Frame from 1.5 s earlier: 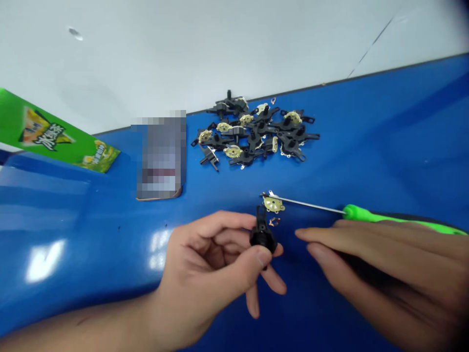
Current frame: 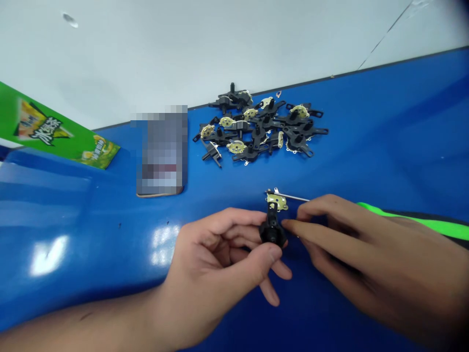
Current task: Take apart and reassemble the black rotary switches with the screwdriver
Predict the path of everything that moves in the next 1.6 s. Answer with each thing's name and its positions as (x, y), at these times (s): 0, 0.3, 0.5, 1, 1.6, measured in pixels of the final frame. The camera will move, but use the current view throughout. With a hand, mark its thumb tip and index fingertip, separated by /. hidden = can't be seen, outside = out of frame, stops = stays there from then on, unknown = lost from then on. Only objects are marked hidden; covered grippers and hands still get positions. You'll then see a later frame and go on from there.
black rotary switch housing: (273, 231) (273, 231) (273, 231) (273, 233) (281, 238)
left hand: (288, 246)/(279, 222) (289, 245)/(278, 221) (291, 246)/(278, 225) (292, 247)/(274, 222) (318, 284)/(290, 233)

